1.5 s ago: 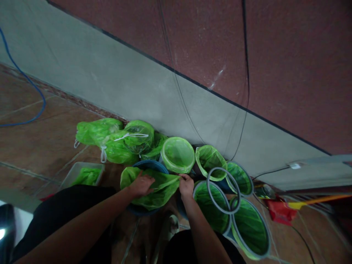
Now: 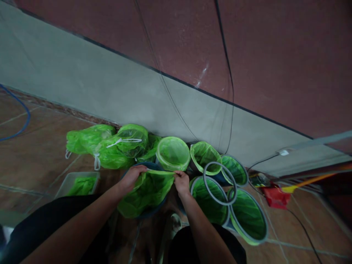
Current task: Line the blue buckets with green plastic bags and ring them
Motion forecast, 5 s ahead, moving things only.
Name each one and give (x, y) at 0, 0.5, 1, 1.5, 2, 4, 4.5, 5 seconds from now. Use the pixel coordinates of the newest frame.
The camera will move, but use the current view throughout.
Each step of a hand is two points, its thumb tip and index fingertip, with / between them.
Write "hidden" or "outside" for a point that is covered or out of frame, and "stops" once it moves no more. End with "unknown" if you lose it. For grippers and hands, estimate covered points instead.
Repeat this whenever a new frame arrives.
green drawstring plastic bag: (146, 192) (144, 188) (143, 189) (144, 190) (145, 189) (154, 186) (146, 192) (145, 193)
left hand: (149, 171)/(148, 171) (143, 162)/(141, 163) (139, 163)/(138, 164) (139, 166)/(138, 168) (140, 167)/(139, 169) unknown
right hand: (175, 173)/(173, 172) (153, 205)/(150, 204) (158, 204)/(155, 207) (166, 214)/(160, 206) (154, 213)/(156, 211) (168, 159)/(167, 158) (159, 174)/(158, 178) (154, 191)/(156, 197)

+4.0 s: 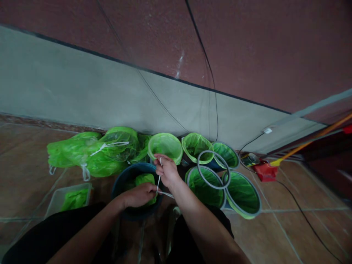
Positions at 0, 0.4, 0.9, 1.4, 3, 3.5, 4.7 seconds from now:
green drawstring plastic bag: (145, 188) (140, 195) (138, 196) (141, 196) (140, 189) (138, 192) (144, 195)
right hand: (157, 157)/(155, 156) (151, 174)/(150, 178) (148, 192)/(152, 197) (146, 179)/(147, 178) (160, 178)/(163, 181) (142, 175)/(142, 175) (152, 167)/(153, 160)

